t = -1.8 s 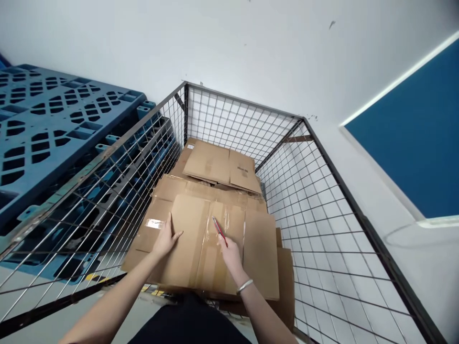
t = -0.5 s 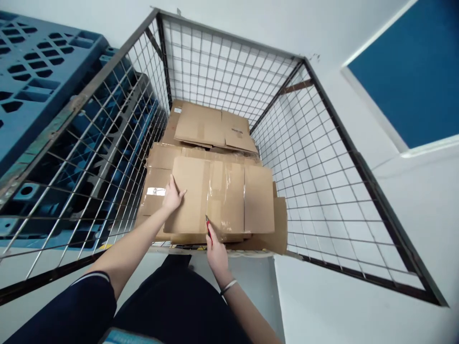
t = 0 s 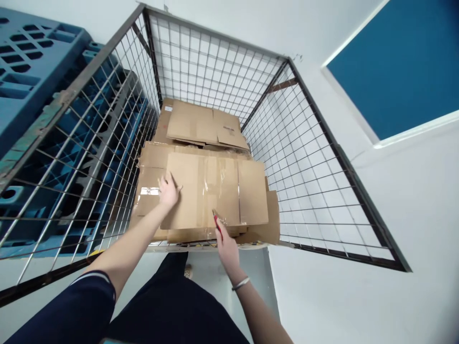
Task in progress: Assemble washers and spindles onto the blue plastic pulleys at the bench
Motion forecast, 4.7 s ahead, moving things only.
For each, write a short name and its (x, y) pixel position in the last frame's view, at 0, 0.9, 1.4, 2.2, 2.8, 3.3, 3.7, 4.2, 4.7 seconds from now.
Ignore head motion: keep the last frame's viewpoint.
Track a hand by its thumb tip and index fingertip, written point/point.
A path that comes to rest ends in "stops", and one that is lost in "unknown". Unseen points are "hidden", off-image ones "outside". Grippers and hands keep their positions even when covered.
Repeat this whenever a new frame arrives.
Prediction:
brown taped cardboard box: (214, 193) (214, 192) (214, 194) (212, 197) (213, 197) (215, 197) (216, 197) (226, 197) (228, 197)
red utility knife: (217, 224) (206, 221) (236, 193) (238, 211) (259, 215) (246, 184) (255, 181) (273, 191) (297, 177)
left hand: (181, 186)/(171, 171) (185, 184)/(184, 172) (197, 187)/(184, 170) (195, 188)/(184, 173) (205, 193)/(195, 178) (200, 196)/(204, 184) (196, 194)/(201, 183) (202, 191)/(206, 179) (143, 189)/(152, 177)
right hand: (219, 232)/(218, 219) (208, 230)/(207, 218) (236, 203)/(238, 193) (243, 231)/(240, 213) (253, 226)/(253, 214) (243, 192)/(244, 183) (248, 197)/(251, 181) (273, 190)/(270, 184) (284, 189)/(288, 180)

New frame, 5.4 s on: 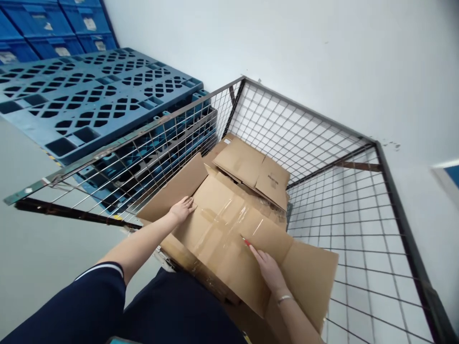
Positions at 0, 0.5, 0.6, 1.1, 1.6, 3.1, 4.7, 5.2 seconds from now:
brown taped cardboard box: (228, 239) (227, 236) (227, 235) (227, 234) (225, 235) (228, 234) (221, 217) (221, 217)
red utility knife: (247, 243) (208, 214) (206, 214) (207, 213) (226, 231) (305, 287) hidden (298, 221)
left hand: (186, 212)/(197, 207) (184, 217)/(197, 213) (185, 217)/(198, 213) (187, 216)/(198, 214) (188, 217)/(197, 214) (196, 225)/(204, 215) (168, 179)/(166, 181) (171, 184)/(173, 177)
right hand: (263, 261)/(252, 245) (219, 225)/(209, 214) (219, 224)/(209, 214) (221, 227)/(210, 215) (240, 244)/(229, 232) (320, 317)/(298, 288) unknown

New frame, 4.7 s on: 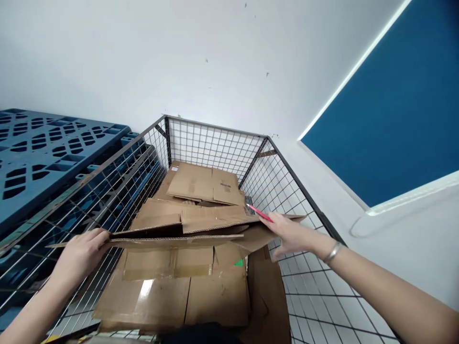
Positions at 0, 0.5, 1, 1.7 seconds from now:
brown taped cardboard box: (188, 245) (188, 245) (202, 174) (206, 187)
red utility knife: hidden (249, 211) (289, 140) (239, 204)
left hand: (111, 239)/(110, 243) (120, 242)/(120, 233) (114, 145)/(115, 144) (161, 208)/(169, 203)

